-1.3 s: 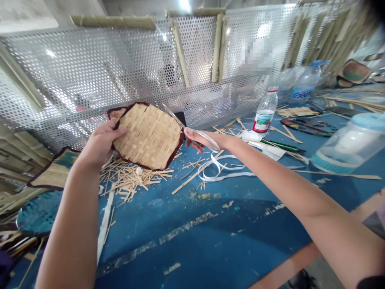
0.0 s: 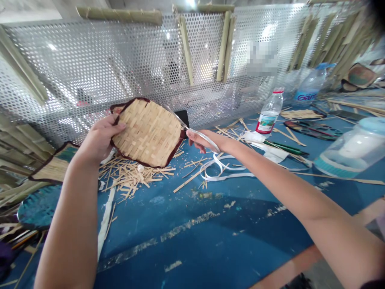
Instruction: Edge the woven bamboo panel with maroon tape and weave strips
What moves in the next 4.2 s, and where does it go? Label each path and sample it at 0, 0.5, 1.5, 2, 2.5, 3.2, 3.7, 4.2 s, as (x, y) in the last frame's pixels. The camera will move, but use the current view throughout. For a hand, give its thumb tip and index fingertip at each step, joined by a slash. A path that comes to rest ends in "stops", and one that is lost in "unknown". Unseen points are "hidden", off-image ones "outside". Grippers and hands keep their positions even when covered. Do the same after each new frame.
woven bamboo panel with maroon edging: (147, 133) (151, 136) (152, 137) (156, 140) (149, 128) (168, 118) (180, 130) (192, 177)
silver scissors: (189, 129) (191, 130) (191, 129) (190, 129) (204, 138) (218, 147) stops
left hand: (128, 127)/(130, 118) (131, 127)/(133, 120) (135, 128)/(138, 118) (139, 130)/(142, 122) (129, 123)/(131, 115) (147, 125)/(149, 114) (161, 137)/(165, 130) (178, 149)/(178, 147)

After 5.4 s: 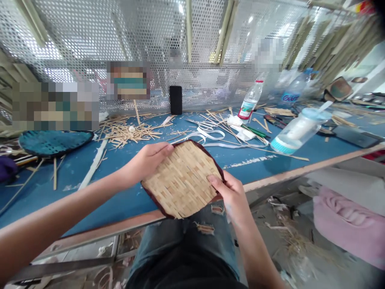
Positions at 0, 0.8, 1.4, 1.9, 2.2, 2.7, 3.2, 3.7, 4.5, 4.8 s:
woven bamboo panel with maroon edging: (182, 180) (168, 163) (163, 157) (155, 153) (156, 171) (155, 168) stops
long thin bamboo strip: hidden hidden hidden (235, 126) (267, 94) (215, 107) (155, 122) (176, 132) (180, 132) (182, 157)
right hand: (209, 175)/(206, 171) (221, 121)/(216, 122) (222, 114)/(221, 116) (222, 128)/(219, 129) (230, 111)/(238, 113) unknown

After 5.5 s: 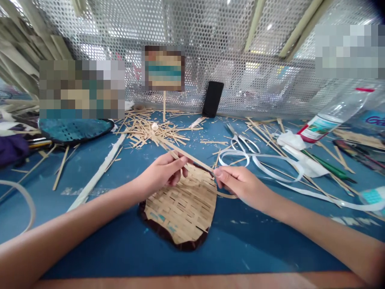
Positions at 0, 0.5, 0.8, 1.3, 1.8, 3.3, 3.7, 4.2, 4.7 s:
long thin bamboo strip: (202, 165) (196, 164) (195, 167) (190, 167) (191, 155) (193, 150) (195, 149) (203, 144) (216, 174)
left hand: (190, 157)/(187, 169) (197, 161)/(198, 164) (194, 158)/(197, 164) (194, 157)/(195, 167) (178, 142)/(184, 149) (163, 131)/(172, 138) (158, 124)/(170, 136) (149, 124)/(160, 130) (204, 163)/(200, 165)
right hand: (213, 171)/(224, 189) (209, 173)/(219, 191) (206, 176)/(218, 192) (203, 174)/(213, 190) (214, 166)/(208, 169) (220, 164)/(225, 168) (224, 163)/(231, 167) (237, 153)/(240, 157) (217, 179)/(209, 168)

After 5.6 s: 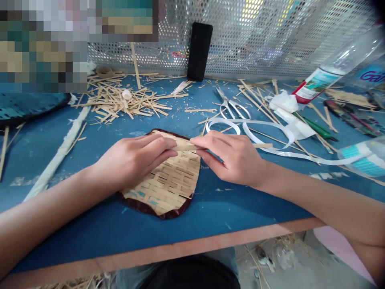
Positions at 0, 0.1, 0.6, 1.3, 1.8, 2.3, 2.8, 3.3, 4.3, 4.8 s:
long thin bamboo strip: (202, 146) (199, 149) (208, 149) (243, 165) (240, 168) (239, 169) (239, 168) (234, 169) (226, 172) (218, 169)
left hand: (175, 157)/(178, 153) (178, 160)/(180, 157) (181, 167)/(174, 165) (177, 184)/(189, 154) (180, 179)/(186, 168) (179, 179)/(188, 175) (181, 177)/(185, 165) (181, 176)/(185, 167) (181, 176)/(188, 166) (182, 177)/(189, 168)
right hand: (201, 152)/(190, 147) (201, 156)/(185, 150) (206, 158)/(179, 155) (215, 168)/(201, 164) (217, 174)/(202, 169) (217, 176)/(203, 174) (214, 175)/(205, 175) (213, 176)/(204, 177) (207, 173)/(205, 176) (199, 172)/(202, 173)

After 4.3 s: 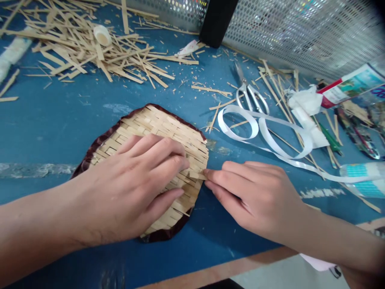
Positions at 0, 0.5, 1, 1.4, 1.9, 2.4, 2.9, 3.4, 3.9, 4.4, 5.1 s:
woven bamboo panel with maroon edging: (146, 172) (146, 172) (146, 172) (146, 172) (146, 172) (146, 172) (146, 172) (146, 172) (146, 172) (146, 172) (150, 161)
long thin bamboo strip: (241, 186) (232, 182) (232, 182) (235, 181) (238, 183) (232, 178) (233, 181) (231, 181) (230, 181) (232, 186) (256, 173)
left hand: (180, 188)/(190, 171) (180, 188)/(190, 173) (179, 184)/(188, 172) (179, 184)/(184, 172) (177, 184)/(180, 172) (178, 182)/(177, 166) (176, 179)/(178, 166) (174, 181)/(179, 165) (174, 179)/(179, 166) (171, 177)/(178, 170) (151, 127)/(155, 112)
right hand: (215, 183)/(209, 184) (204, 180)/(206, 181) (206, 177)/(206, 177) (205, 175)/(209, 177) (203, 174)/(209, 180) (197, 176)/(204, 178) (200, 175)/(206, 179) (197, 172)/(201, 178) (204, 180)/(198, 176) (210, 179)/(198, 178) (227, 160)/(214, 154)

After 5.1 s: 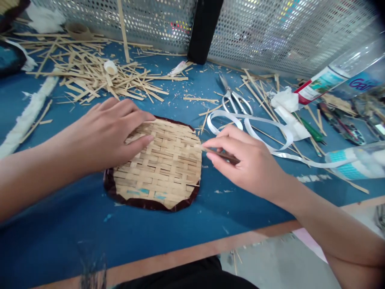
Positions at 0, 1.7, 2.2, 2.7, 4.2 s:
long thin bamboo strip: (236, 161) (227, 180) (227, 177) (226, 175) (227, 174)
right hand: (214, 153)/(203, 149) (204, 175)/(198, 177) (204, 170)/(199, 174) (202, 171)/(197, 176) (201, 168)/(201, 176)

